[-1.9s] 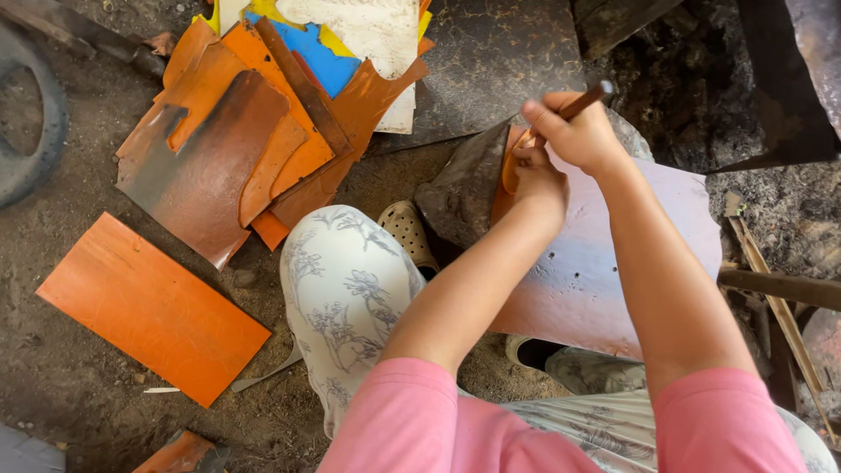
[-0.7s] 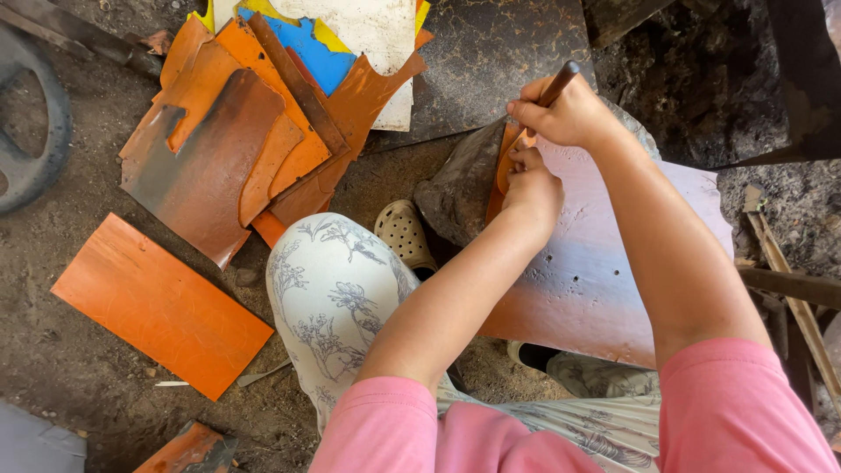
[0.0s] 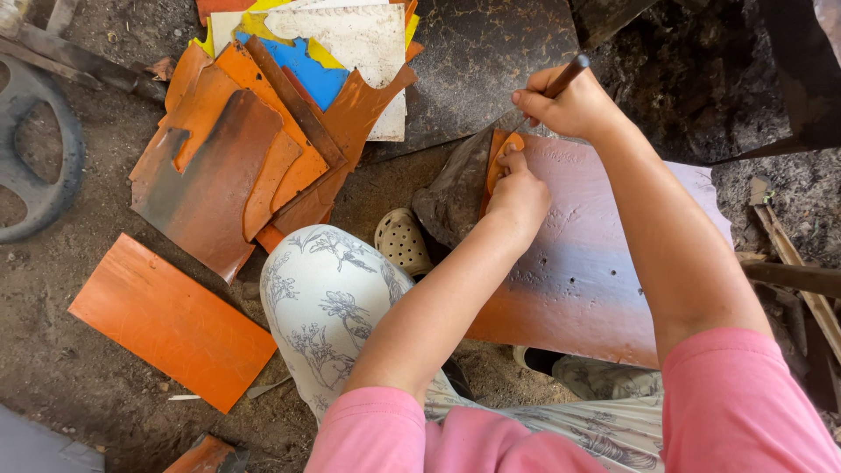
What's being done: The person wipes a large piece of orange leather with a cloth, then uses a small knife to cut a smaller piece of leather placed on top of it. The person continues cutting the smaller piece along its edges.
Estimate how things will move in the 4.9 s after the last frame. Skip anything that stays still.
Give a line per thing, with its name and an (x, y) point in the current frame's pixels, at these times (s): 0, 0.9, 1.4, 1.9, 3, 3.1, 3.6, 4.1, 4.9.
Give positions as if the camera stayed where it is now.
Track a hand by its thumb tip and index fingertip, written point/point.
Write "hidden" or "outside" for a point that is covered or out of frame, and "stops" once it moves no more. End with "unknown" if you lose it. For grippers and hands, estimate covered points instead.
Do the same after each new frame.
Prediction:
wooden-handled pointed tool: (555, 88) (574, 139) (563, 203) (558, 201) (576, 248) (570, 250) (563, 260) (566, 253) (586, 201)
small curved orange piece: (503, 155) (498, 148) (501, 166) (549, 174) (550, 224) (546, 226) (537, 235) (544, 228) (545, 203)
left hand: (519, 201)/(515, 185) (509, 193)/(503, 183) (490, 165)/(494, 152) (465, 153)/(464, 137) (490, 184)/(477, 139) (481, 178)/(474, 141) (486, 192)/(468, 150) (445, 115)/(429, 105) (460, 127)/(460, 116)
right hand: (516, 96)/(528, 109) (542, 121)/(554, 142) (541, 167)/(544, 169) (548, 196)/(560, 189) (564, 233)/(575, 233) (560, 239)/(570, 236) (552, 248)/(563, 246) (557, 239)/(567, 239) (580, 183)/(590, 185)

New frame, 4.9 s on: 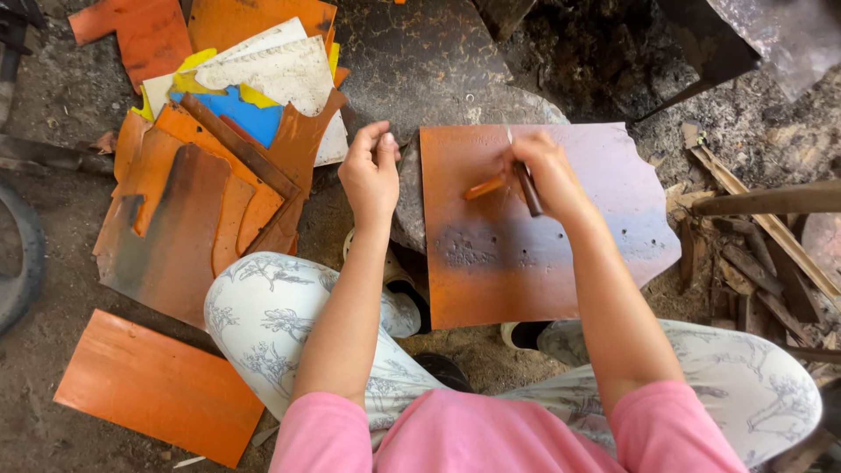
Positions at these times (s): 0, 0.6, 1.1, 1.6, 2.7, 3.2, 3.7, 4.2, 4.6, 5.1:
wooden-handled pointed tool: (523, 177) (496, 171) (509, 175) (499, 193) (490, 195) (507, 192) (530, 133) (504, 112) (496, 103) (497, 102)
small curved orange piece: (486, 188) (490, 148) (480, 157) (466, 158) (460, 157) (465, 158) stops
left hand: (388, 135)/(387, 125) (390, 135)/(390, 126) (401, 144)/(398, 133) (440, 166)/(433, 138) (457, 183)/(443, 136) (463, 187)/(460, 150) (474, 196)/(461, 151) stops
right hand: (513, 162)/(522, 162) (480, 171)/(500, 161) (492, 169)/(509, 165) (479, 182)/(498, 184) (471, 183)/(489, 187) (488, 174)/(499, 176) (496, 117)/(514, 135) (478, 105)/(495, 121) (476, 102)/(493, 115) (475, 107)/(494, 113)

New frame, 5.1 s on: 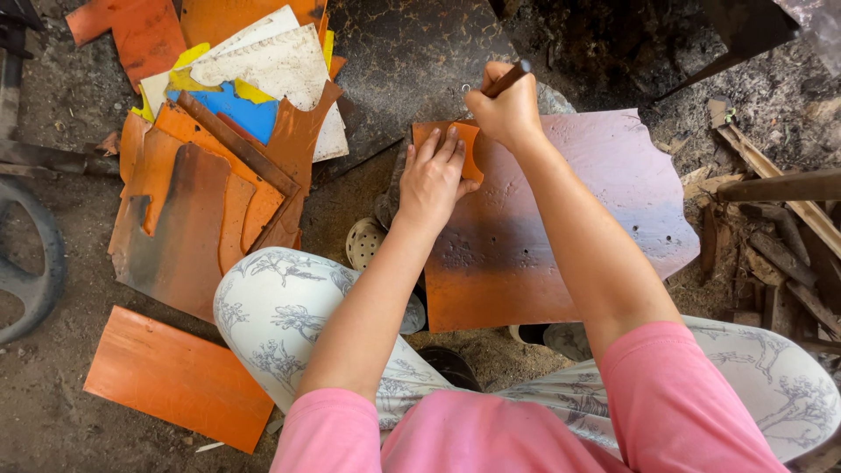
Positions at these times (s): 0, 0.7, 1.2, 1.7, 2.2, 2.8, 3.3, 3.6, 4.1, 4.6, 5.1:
wooden-handled pointed tool: (499, 87) (527, 110) (519, 148) (523, 149) (527, 173) (520, 202) (503, 229) (552, 186) (499, 161) (488, 160) (517, 171)
small curved orange piece: (469, 152) (468, 151) (469, 148) (474, 146) (471, 146) (472, 145) (473, 144) (474, 143) (468, 143) (470, 131) (472, 146)
left hand: (474, 188)/(460, 143) (473, 187)/(460, 140) (473, 186)/(463, 139) (479, 182)/(466, 135) (478, 182)/(465, 135) (479, 183)/(466, 135) (481, 181)/(468, 136) (481, 180)/(466, 135) (478, 181)/(458, 117) (476, 182)/(463, 129) (480, 185)/(463, 129)
right hand: (476, 94)/(496, 100) (504, 106)/(522, 115) (503, 126)/(515, 142) (500, 143)/(514, 153) (508, 158)/(521, 171) (506, 175)/(518, 193) (495, 193)/(503, 214) (521, 165)/(530, 180) (478, 141)/(493, 157) (469, 139)/(486, 155) (495, 160)/(510, 172)

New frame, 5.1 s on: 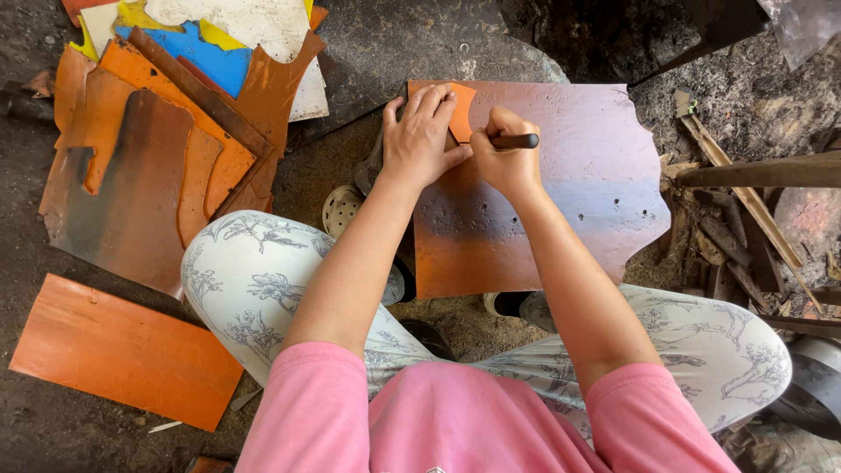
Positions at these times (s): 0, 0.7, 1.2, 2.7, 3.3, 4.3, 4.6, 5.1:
wooden-handled pointed tool: (503, 142) (497, 133) (493, 142) (504, 110) (474, 98) (496, 142) (494, 143) (504, 67)
left hand: (466, 155)/(452, 94) (442, 116)/(442, 110) (450, 134)/(442, 102) (464, 133)/(445, 67) (458, 139)/(442, 68) (458, 139)/(447, 91) (465, 141)/(464, 129) (496, 147)/(488, 125)
right hand: (482, 129)/(497, 141) (473, 124)/(491, 137) (473, 133)/(486, 143) (476, 92)/(480, 113) (445, 92)/(468, 112) (475, 135)/(482, 130) (490, 135)/(485, 125) (479, 82)/(482, 76)

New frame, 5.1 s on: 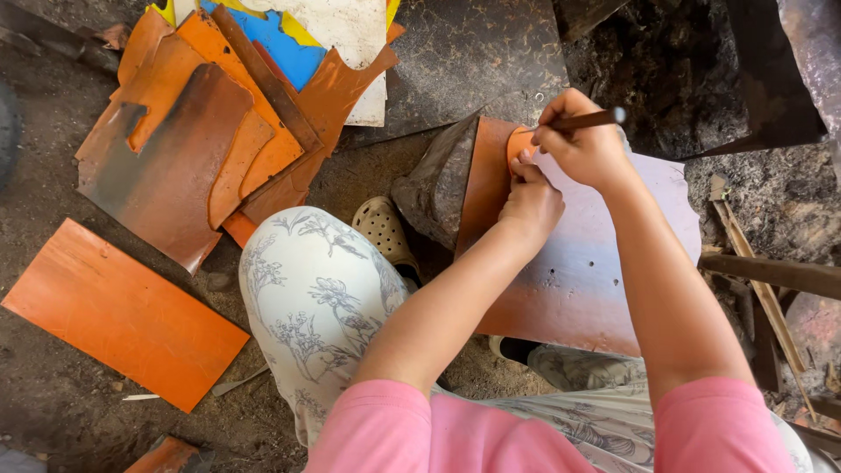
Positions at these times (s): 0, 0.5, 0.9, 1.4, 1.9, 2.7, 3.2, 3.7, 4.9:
wooden-handled pointed tool: (572, 124) (550, 130) (537, 120) (536, 122) (542, 100) (565, 89) (594, 112) (608, 162) (552, 208)
small curved orange piece: (520, 146) (520, 148) (516, 154) (517, 158) (521, 152) (516, 150) (515, 149) (509, 143) (537, 176)
left hand: (539, 193)/(536, 170) (535, 203)/(537, 187) (530, 200)/(531, 189) (533, 201)/(534, 190) (527, 196)/(529, 181) (524, 201)/(520, 188) (522, 197)/(516, 178) (513, 172)/(516, 157) (440, 144)/(440, 118)
right hand: (544, 132)/(547, 127) (525, 152)/(540, 147) (515, 149)/(528, 144) (516, 149)/(533, 144) (517, 120)/(536, 121) (532, 104)/(547, 110) (553, 116)/(564, 121) (582, 133)/(584, 136) (536, 204)/(561, 199)

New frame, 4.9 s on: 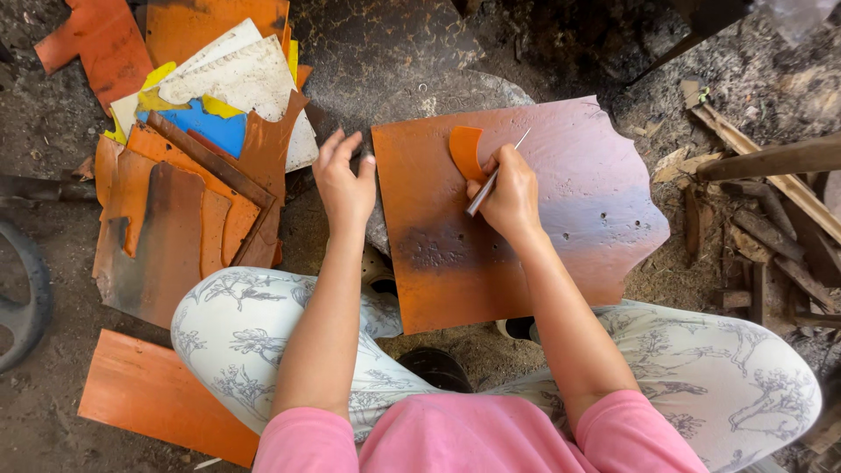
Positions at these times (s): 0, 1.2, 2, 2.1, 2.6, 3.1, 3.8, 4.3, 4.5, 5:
wooden-handled pointed tool: (493, 179) (482, 207) (512, 137) (498, 152) (500, 182) (492, 186) (487, 186) (487, 182) stops
small curved orange piece: (467, 154) (489, 143) (486, 149) (490, 149) (473, 146) (460, 152) (455, 150) (455, 148) (456, 148) (459, 133)
left hand: (367, 158)/(357, 135) (392, 136)/(392, 117) (381, 135)/(376, 116) (396, 141)/(392, 122) (415, 159)/(406, 131) (403, 161)/(397, 133) (416, 159)/(411, 134) (416, 158)/(413, 133) (395, 136)/(388, 111) (459, 171)/(461, 145)
right hand: (478, 180)/(497, 168) (477, 177)/(492, 178) (506, 142)/(504, 134) (498, 148)/(494, 139) (476, 179)/(502, 174) (469, 184)/(492, 178) (458, 186)/(487, 179) (458, 185)/(484, 173) (460, 185)/(489, 175) (470, 182)/(495, 175)

